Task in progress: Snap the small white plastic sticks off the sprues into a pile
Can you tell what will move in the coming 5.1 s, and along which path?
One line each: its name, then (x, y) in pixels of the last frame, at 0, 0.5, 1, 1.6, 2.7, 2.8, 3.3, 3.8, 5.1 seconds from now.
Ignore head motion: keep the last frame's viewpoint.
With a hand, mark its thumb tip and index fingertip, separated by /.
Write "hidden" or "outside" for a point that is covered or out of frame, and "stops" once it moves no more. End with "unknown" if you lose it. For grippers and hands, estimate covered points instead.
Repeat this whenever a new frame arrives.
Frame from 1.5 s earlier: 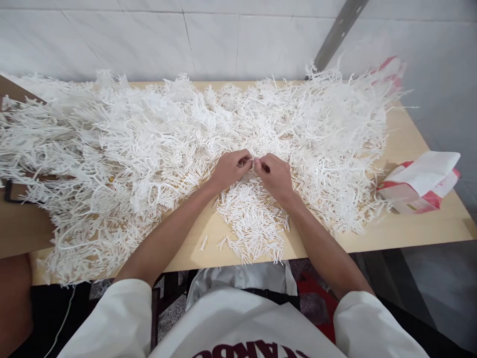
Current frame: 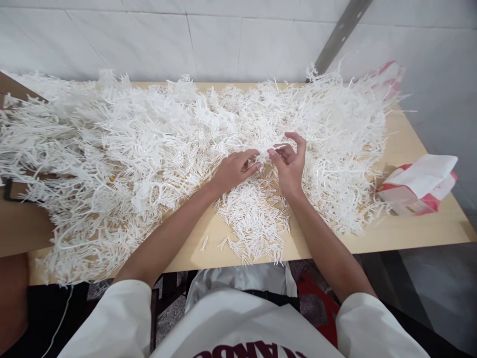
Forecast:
small white plastic sprue: (265, 154) (279, 147) (266, 174) hidden hidden hidden hidden hidden hidden
branched white plastic sprue: hidden hidden (240, 138) (232, 149) (208, 119) (202, 114) (240, 150) (243, 162) (242, 162)
left hand: (260, 165)/(259, 155) (256, 160)/(254, 162) (246, 145)/(242, 158) (248, 148)/(240, 141) (232, 115)/(226, 111) (227, 110)/(220, 105) (262, 157)/(255, 156) (257, 165)/(251, 168) (253, 165)/(249, 168)
right hand: (272, 152)/(284, 132) (274, 152)/(280, 135) (259, 176)/(252, 172) (246, 169)/(253, 177) (273, 150)/(278, 154) (270, 154)/(278, 161) (265, 156)/(270, 139) (257, 160)/(256, 159) (255, 161)/(254, 155)

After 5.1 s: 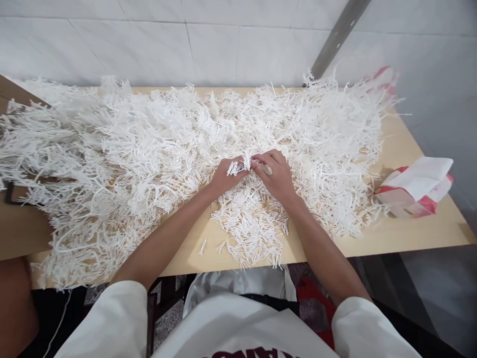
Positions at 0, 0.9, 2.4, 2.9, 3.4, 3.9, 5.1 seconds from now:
branched white plastic sprue: (239, 165) (240, 170) (247, 161) (249, 169) (231, 154) (246, 169) (254, 171)
right hand: (253, 164)/(252, 158) (257, 168)/(246, 156) (257, 161)/(257, 148) (253, 166)/(255, 166) (256, 165)/(251, 160) (255, 168)/(259, 178) (269, 156)/(271, 169)

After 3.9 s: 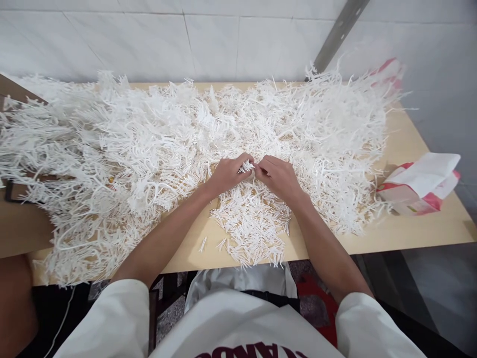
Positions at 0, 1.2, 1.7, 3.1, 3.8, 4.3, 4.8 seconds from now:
branched white plastic sprue: (247, 166) (255, 168) (247, 163) (232, 148) (243, 159) stops
left hand: (251, 168)/(251, 163) (248, 173)/(257, 166) (253, 166)/(252, 162) (242, 144)/(239, 147) (254, 158)/(251, 159) stops
right hand: (256, 165)/(260, 175) (270, 152)/(272, 166) (257, 162)/(253, 161) (245, 178)/(243, 177) (252, 169)/(254, 178) (251, 171)/(255, 178) (252, 167)/(252, 171)

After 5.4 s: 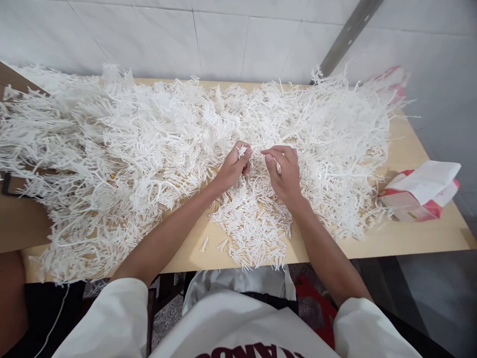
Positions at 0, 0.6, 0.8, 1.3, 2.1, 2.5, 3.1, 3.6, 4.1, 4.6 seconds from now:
branched white plastic sprue: (241, 151) (241, 148) (245, 153) (254, 157) (251, 159) (256, 160) (256, 162) (262, 167) (260, 160) (261, 165)
left hand: (253, 149)/(251, 153) (253, 146)/(249, 150) (258, 154)/(254, 154) (254, 166)/(256, 153) (255, 163)/(253, 162) (254, 165)/(257, 162) (257, 167)/(257, 166) (260, 169)/(258, 172) (259, 164)/(258, 165) (262, 166)/(258, 170)
right hand: (266, 160)/(260, 158) (249, 181)/(248, 183) (274, 155)/(272, 142) (265, 158)/(262, 156) (297, 144)/(292, 141) (263, 157)/(261, 159) (264, 159)/(263, 164) (268, 156)/(269, 165) (268, 152)/(264, 162) (267, 153)/(266, 170)

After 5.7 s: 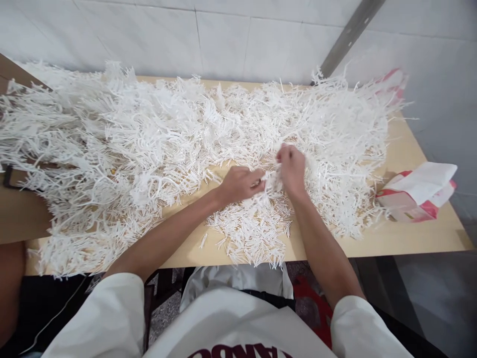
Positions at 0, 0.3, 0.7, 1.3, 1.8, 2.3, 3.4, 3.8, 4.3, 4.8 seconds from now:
branched white plastic sprue: (267, 178) (263, 162) (256, 156) (258, 157) (259, 162) (257, 164) (263, 163) (263, 169) (261, 164) hidden
left hand: (265, 178)/(260, 179) (266, 169)/(264, 166) (259, 160)/(252, 148) (260, 159)/(253, 153) (261, 163)/(258, 166) (261, 167)/(260, 169) (265, 169)/(261, 174) (266, 169)/(262, 173) (264, 166)/(259, 171) (245, 151)/(252, 148)
right hand: (284, 142)/(279, 159) (279, 146)/(276, 142) (265, 156)/(262, 156) (264, 155)/(264, 159) (263, 156)/(259, 163) (260, 160)/(257, 158) (263, 163)/(268, 174) (286, 145)/(278, 160) (263, 160)/(269, 172) (271, 153)/(268, 145)

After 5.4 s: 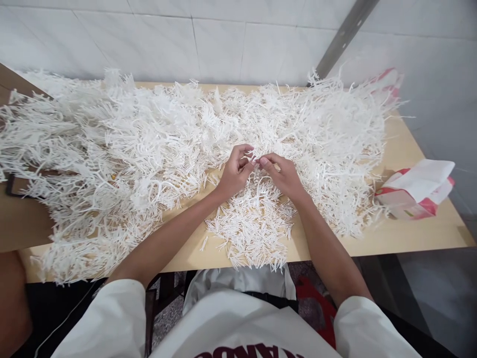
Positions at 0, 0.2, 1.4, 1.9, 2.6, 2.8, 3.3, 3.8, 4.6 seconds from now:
small white plastic sprue: (252, 156) (249, 158) (250, 161) (239, 153) (248, 155) (250, 158) (245, 151) (242, 153) (238, 148)
left hand: (256, 161)/(253, 150) (253, 158)/(250, 149) (259, 160)/(251, 171) (251, 153)/(244, 163) (257, 155)/(247, 164) (258, 159)/(249, 166) (256, 153)/(252, 158) (252, 151)/(245, 162) (252, 148)/(244, 161)
right hand: (259, 162)/(257, 165) (254, 170)/(255, 172) (259, 164)/(256, 163) (258, 168)/(259, 174) (260, 161)/(257, 159) (259, 164)/(260, 169) (271, 159)/(266, 149) (258, 171)/(255, 170) (253, 176)/(255, 181)

